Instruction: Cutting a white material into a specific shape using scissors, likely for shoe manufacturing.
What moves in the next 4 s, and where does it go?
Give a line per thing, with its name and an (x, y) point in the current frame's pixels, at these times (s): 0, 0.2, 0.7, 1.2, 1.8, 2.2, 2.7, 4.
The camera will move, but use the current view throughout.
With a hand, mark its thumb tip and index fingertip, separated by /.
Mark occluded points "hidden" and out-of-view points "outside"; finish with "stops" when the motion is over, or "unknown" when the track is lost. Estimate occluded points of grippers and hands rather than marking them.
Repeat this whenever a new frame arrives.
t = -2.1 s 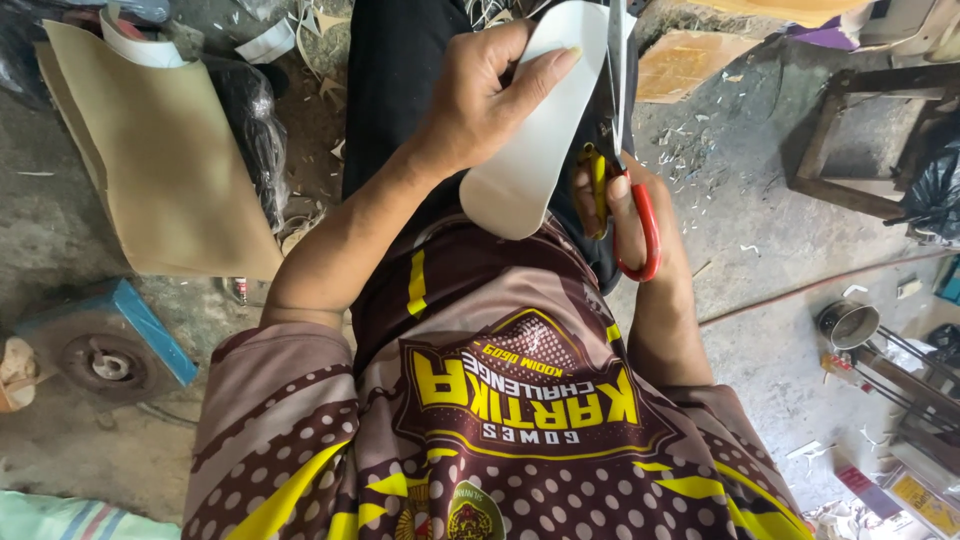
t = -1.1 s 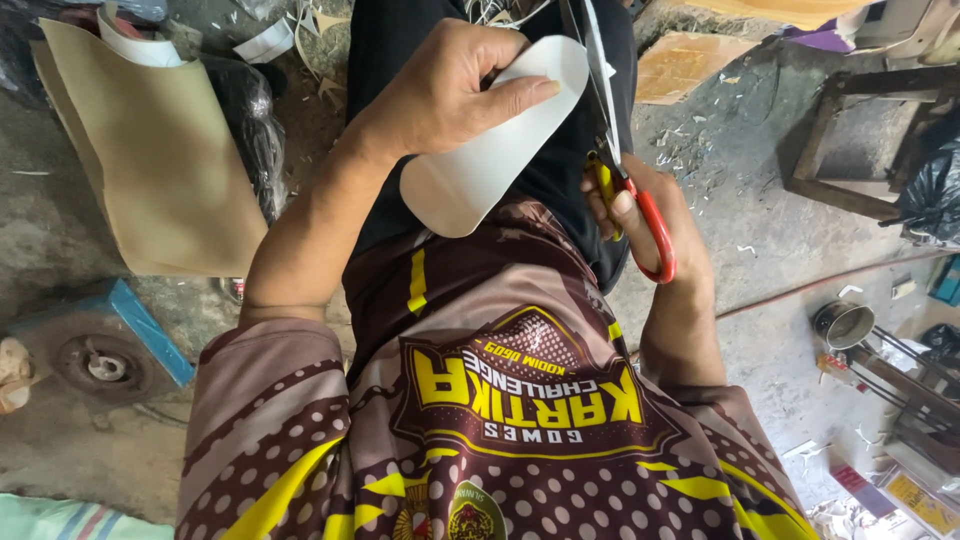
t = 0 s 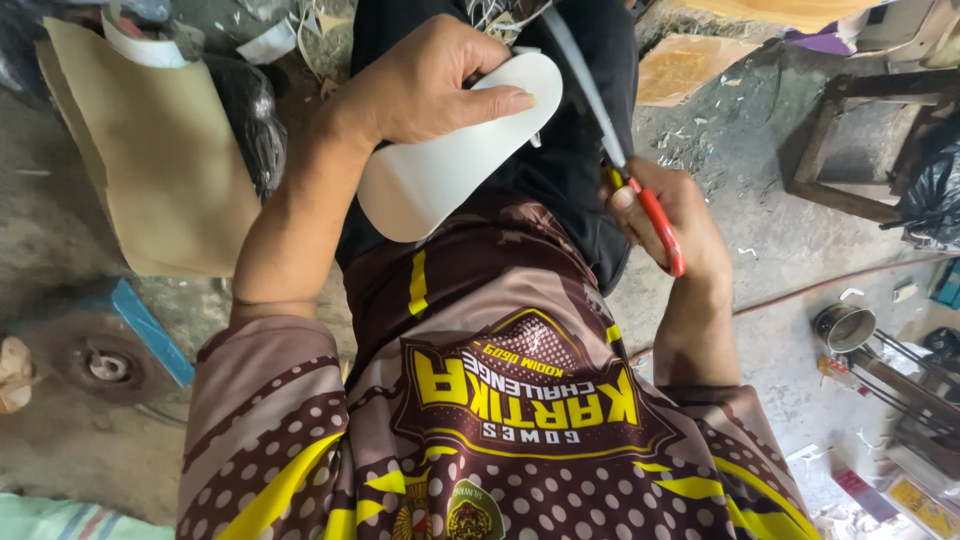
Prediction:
scissors with red and yellow handles: (615, 156) (654, 125) (678, 88) (680, 95) (583, 152) stops
white trimmed insole: (461, 150) (488, 131) (551, 123) (537, 51) (479, 26) (478, 28) (473, 29) (469, 27)
left hand: (530, 101)/(460, 95) (543, 98)/(473, 102) (556, 89)/(546, 78) (584, 118)/(576, 61) (542, 41)/(544, 2) (561, 62)/(553, 60) (562, 61)/(553, 79) (558, 61)/(549, 60)
right hand: (616, 189)/(605, 202) (623, 157)/(606, 162) (603, 107)/(622, 95) (601, 107)/(606, 115) (586, 187)/(547, 184) (578, 186)/(546, 184) (576, 184)/(547, 183) (579, 179)/(552, 180)

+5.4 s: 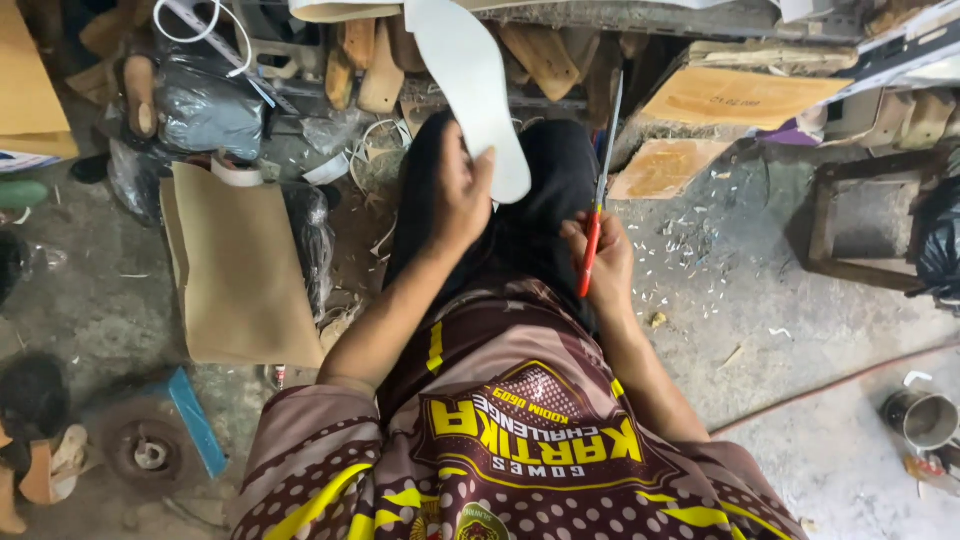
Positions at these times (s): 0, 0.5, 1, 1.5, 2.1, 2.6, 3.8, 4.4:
scissors with red and yellow handles: (600, 195) (609, 193) (591, 199) (594, 195) (602, 180) (593, 185) (587, 209) (552, 224)
white sheet piece with traced insole outline: hidden outside outside outside outside outside (443, 96) (423, 101)
left hand: (491, 153)/(473, 123) outside unknown
right hand: (568, 230)/(582, 220) (578, 223)/(590, 217) (568, 228)/(578, 221) (571, 226)/(580, 218) (576, 210)/(581, 208) (569, 214)/(575, 212) (576, 231)/(558, 234) (547, 241)/(533, 254)

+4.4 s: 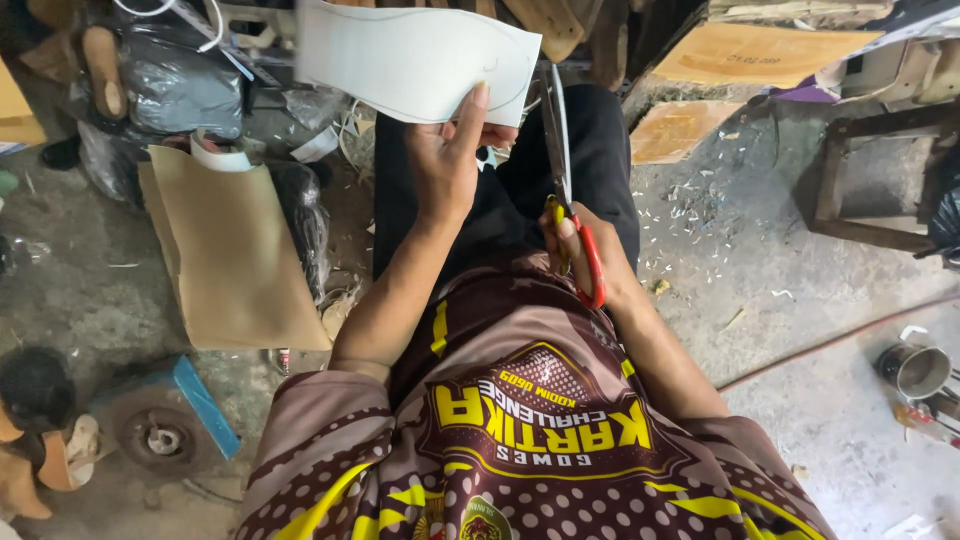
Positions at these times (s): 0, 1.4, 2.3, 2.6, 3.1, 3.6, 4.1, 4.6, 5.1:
scissors with red and yellow handles: (564, 197) (571, 189) (576, 185) (577, 188) (585, 184) (581, 195) (581, 196) (582, 203) (581, 207)
white sheet piece with traced insole outline: (420, 64) (460, 105) (463, 105) (465, 108) (473, 112) (468, 102) (480, 106) (471, 107) (469, 107)
left hand: (482, 97)/(492, 86) (528, 128)/(538, 132) (531, 128)/(543, 147) (532, 129)/(540, 147) (542, 141)/(546, 173) (532, 137)/(532, 142) (550, 137)/(541, 119) (543, 145)/(532, 121) (532, 150)/(526, 129)
right hand: (560, 216)/(543, 229) (563, 210)/(546, 227) (573, 208)/(553, 226) (578, 208)/(556, 230) (588, 209)/(558, 226) (582, 221)/(561, 238) (587, 222)/(555, 236) (586, 229)/(563, 242) (583, 237)/(572, 254)

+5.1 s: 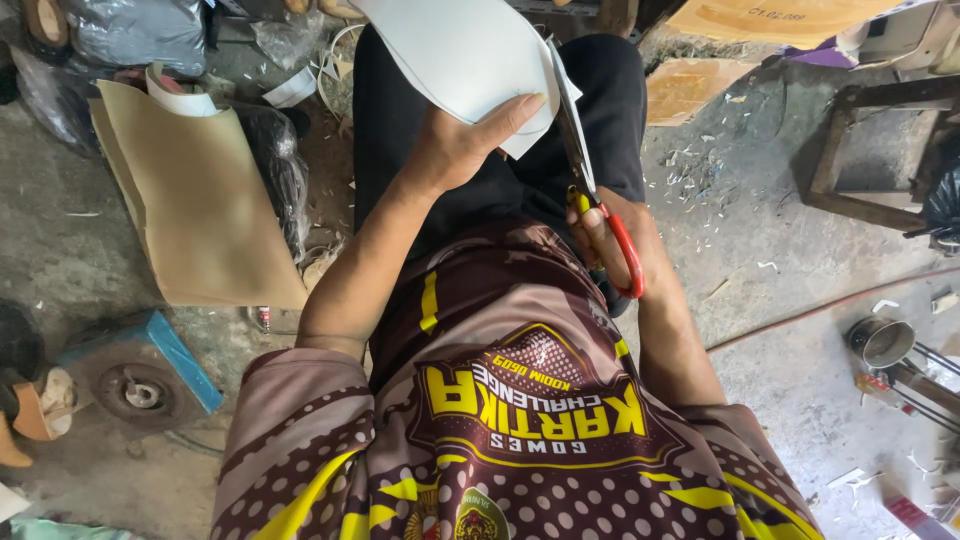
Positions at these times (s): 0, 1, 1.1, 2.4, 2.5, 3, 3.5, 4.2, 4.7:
white sheet piece with traced insole outline: (465, 54) (480, 64) (480, 66) (504, 91) (504, 91) (500, 93) (493, 93) (502, 103) (507, 109)
left hand: (536, 110)/(529, 84) (475, 56)/(477, 38) (480, 59)/(483, 39) (507, 92)/(513, 86) (510, 94)/(516, 86) (505, 94)/(510, 83) (491, 62)/(495, 54) (503, 77)/(512, 62) (507, 84)/(515, 76)
right hand: (586, 211)/(571, 227) (584, 215)/(570, 231) (585, 215)/(567, 231) (588, 218)/(565, 227) (589, 216)/(564, 227) (582, 218)/(572, 234) (576, 221)/(566, 235) (570, 218)/(582, 240) (563, 214)/(590, 239)

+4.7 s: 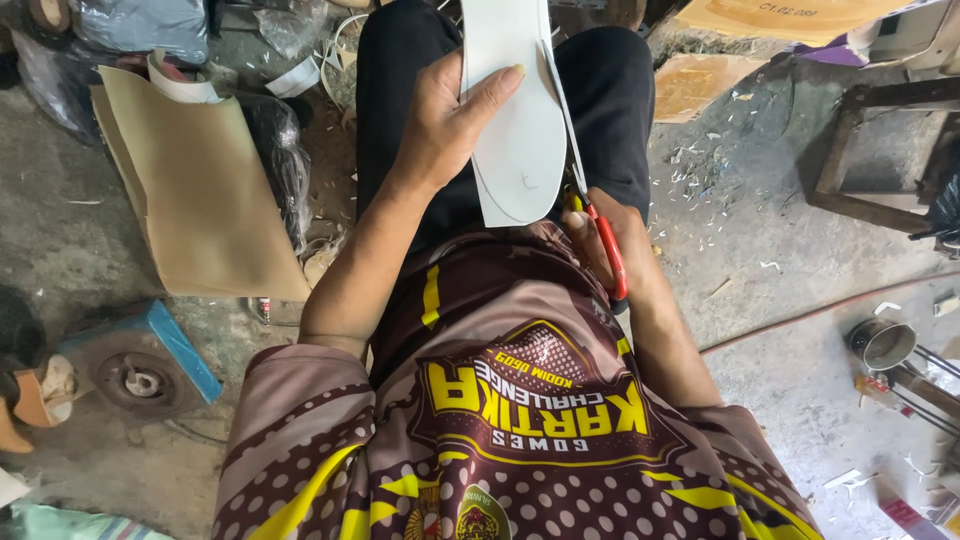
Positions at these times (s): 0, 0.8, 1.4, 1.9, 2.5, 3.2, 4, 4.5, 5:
scissors with red and yellow handles: (579, 181) (581, 186) (586, 187) (592, 188) (592, 189) (595, 186) (597, 178) (593, 171) (601, 159)
white sheet piece with traced insole outline: (514, 102) (515, 114) (527, 121) (535, 128) (539, 123) (550, 141) (550, 153) (552, 157) (549, 141)
left hand: (515, 77)/(523, 69) (511, 56)/(512, 43) (529, 73)/(531, 70) (533, 86)/(537, 83) (517, 59)/(510, 78) (533, 72)/(522, 99) (547, 96)/(548, 101) (549, 74)/(530, 111) (562, 60)/(563, 72)
right hand: (568, 211)/(595, 236) (577, 215)/(582, 243) (571, 205)/(583, 236) (574, 212)/(586, 227) (576, 216)/(594, 229) (574, 213)/(594, 224) (577, 213)/(600, 219) (578, 199)/(596, 219) (599, 188)/(602, 216)

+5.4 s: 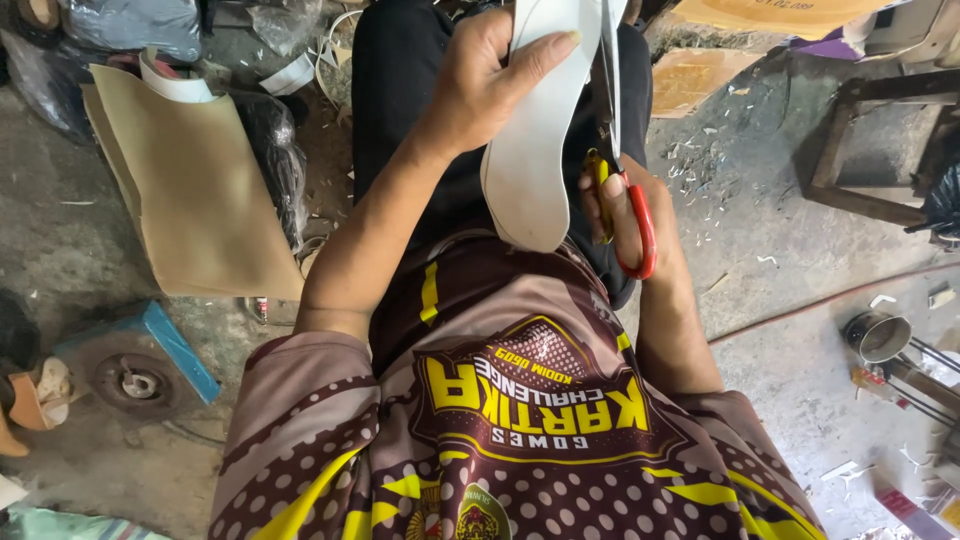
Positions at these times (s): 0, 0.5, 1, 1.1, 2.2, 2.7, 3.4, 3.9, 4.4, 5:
white sheet piece with traced insole outline: (537, 114) (520, 123) (498, 132) (492, 135) (488, 40) (478, 55) (464, 50) (475, 65) (474, 64) (463, 58)
left hand: (568, 43)/(522, 75) (566, 59)/(516, 80) (561, 80)/(530, 90) (559, 83)/(526, 93) (566, 23)/(570, 69) (570, 46)/(573, 37) (561, 58)/(581, 31) (574, 66)/(578, 26) (575, 65)/(580, 25) (565, 76)/(591, 40)
right hand: (610, 178)/(581, 191) (617, 187)/(592, 201) (619, 193)/(600, 204) (619, 194)/(601, 203) (603, 168)/(569, 183) (599, 164)/(567, 182) (605, 171)/(575, 184) (600, 165)/(571, 178) (605, 160)/(578, 185) (612, 170)/(584, 192)

